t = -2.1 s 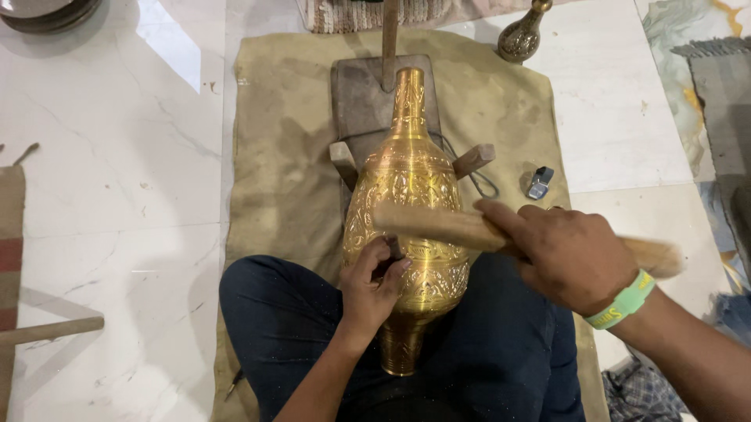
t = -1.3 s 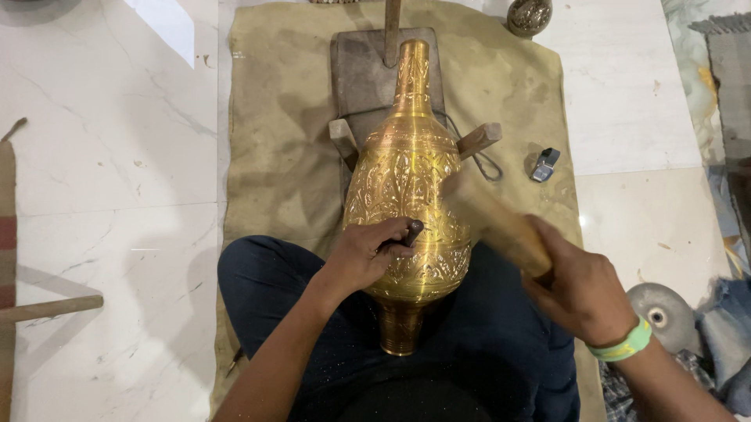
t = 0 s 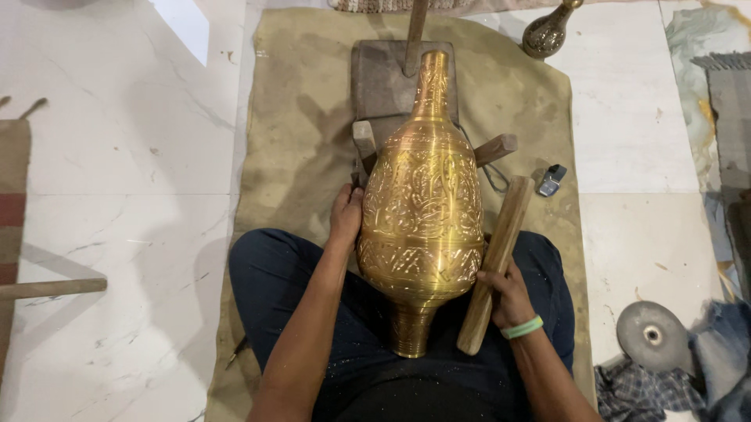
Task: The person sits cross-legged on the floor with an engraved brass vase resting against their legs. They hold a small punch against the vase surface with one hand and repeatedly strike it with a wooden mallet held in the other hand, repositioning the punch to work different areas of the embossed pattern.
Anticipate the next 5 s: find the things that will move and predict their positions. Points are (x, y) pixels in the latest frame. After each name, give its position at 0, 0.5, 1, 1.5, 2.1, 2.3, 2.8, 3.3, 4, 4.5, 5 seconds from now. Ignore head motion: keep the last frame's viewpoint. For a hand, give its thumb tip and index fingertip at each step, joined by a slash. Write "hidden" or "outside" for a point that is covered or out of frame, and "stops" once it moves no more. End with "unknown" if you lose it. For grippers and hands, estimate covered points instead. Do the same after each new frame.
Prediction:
wooden mallet stick: (495, 265) (511, 269) (601, 323) (549, 293) (516, 288) (501, 290) (540, 298) (511, 294) (592, 281) (526, 280) (561, 273)
small dark metal punch: (356, 179) (345, 204) (446, 261) (459, 277) (455, 276) (451, 274) (460, 275) (446, 272) (460, 268) stops
left hand: (364, 172)/(374, 172) (355, 210)/(358, 199) (435, 282)/(456, 254) (440, 285)/(470, 270) (435, 284)/(464, 267) (439, 289)/(459, 271) (441, 281)/(469, 264) (440, 287)/(460, 263) (441, 273)/(466, 256) (436, 284)/(461, 263) (440, 282)/(458, 258)
right hand: (471, 266)/(480, 222) (485, 273)/(508, 228) (528, 332)/(562, 310) (498, 345)/(530, 322) (506, 335)/(534, 302) (510, 343)/(526, 310) (514, 338)/(534, 322) (523, 337)/(539, 309) (532, 334)/(560, 301) (521, 323)/(542, 287) (531, 328)/(560, 299)

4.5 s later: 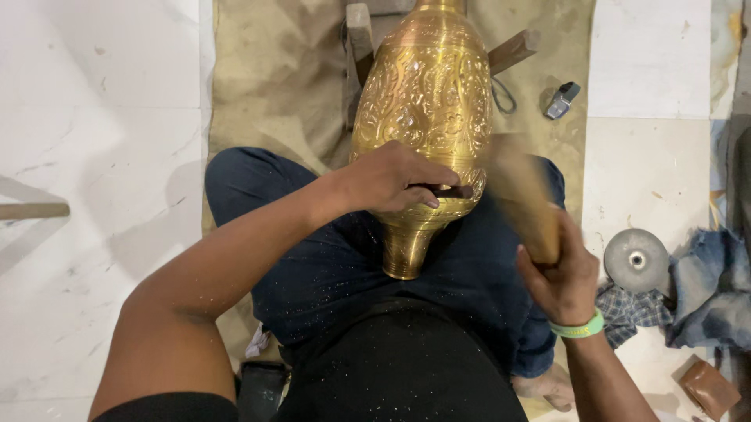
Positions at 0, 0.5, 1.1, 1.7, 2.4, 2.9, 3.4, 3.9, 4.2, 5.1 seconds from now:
wooden mallet stick: (526, 205) (561, 199) (499, 205) (499, 193) (486, 197) (483, 191) (552, 195) (465, 194) (521, 192) (442, 203)
small dark metal punch: (452, 191) (453, 190) (440, 190) (439, 189) (427, 190) (418, 186) (379, 187) hidden hidden hidden
left hand: (433, 209)/(461, 186) (437, 207)/(458, 181) (433, 205)/(450, 181) (425, 195)/(446, 173) (426, 200)/(440, 177) (411, 201)/(422, 179) (402, 196)/(385, 183) (392, 203)/(374, 195) (390, 207)/(381, 197) (388, 217)/(378, 203)
right hand: (515, 249)/(542, 212) (524, 254)/(556, 225) (520, 243)/(552, 202) (523, 237)/(543, 206) (525, 234)/(543, 197) (518, 253)/(525, 202) (485, 239)/(516, 222) (503, 203)/(483, 159) (513, 193)/(473, 156) (522, 218)/(494, 156)

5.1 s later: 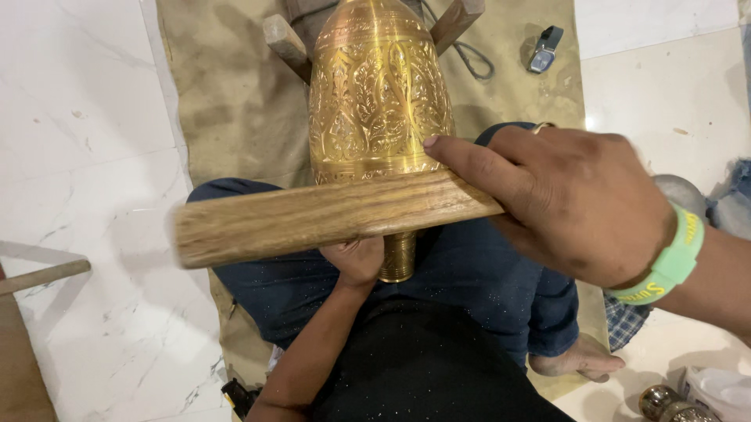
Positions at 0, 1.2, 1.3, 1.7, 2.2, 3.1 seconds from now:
wooden mallet stick: (411, 203) (435, 183) (496, 182) (495, 183) (429, 180) (442, 183)
left hand: (376, 216)/(363, 204) (382, 206)/(367, 198) (384, 207)/(373, 199) (385, 207)/(375, 201) (384, 202)/(372, 193) (380, 204)/(365, 198)
right hand: (501, 202)/(453, 143) (502, 174)/(449, 140) (503, 176)/(457, 145) (494, 177)/(457, 142) (492, 182)/(445, 129) (508, 178)/(453, 136)

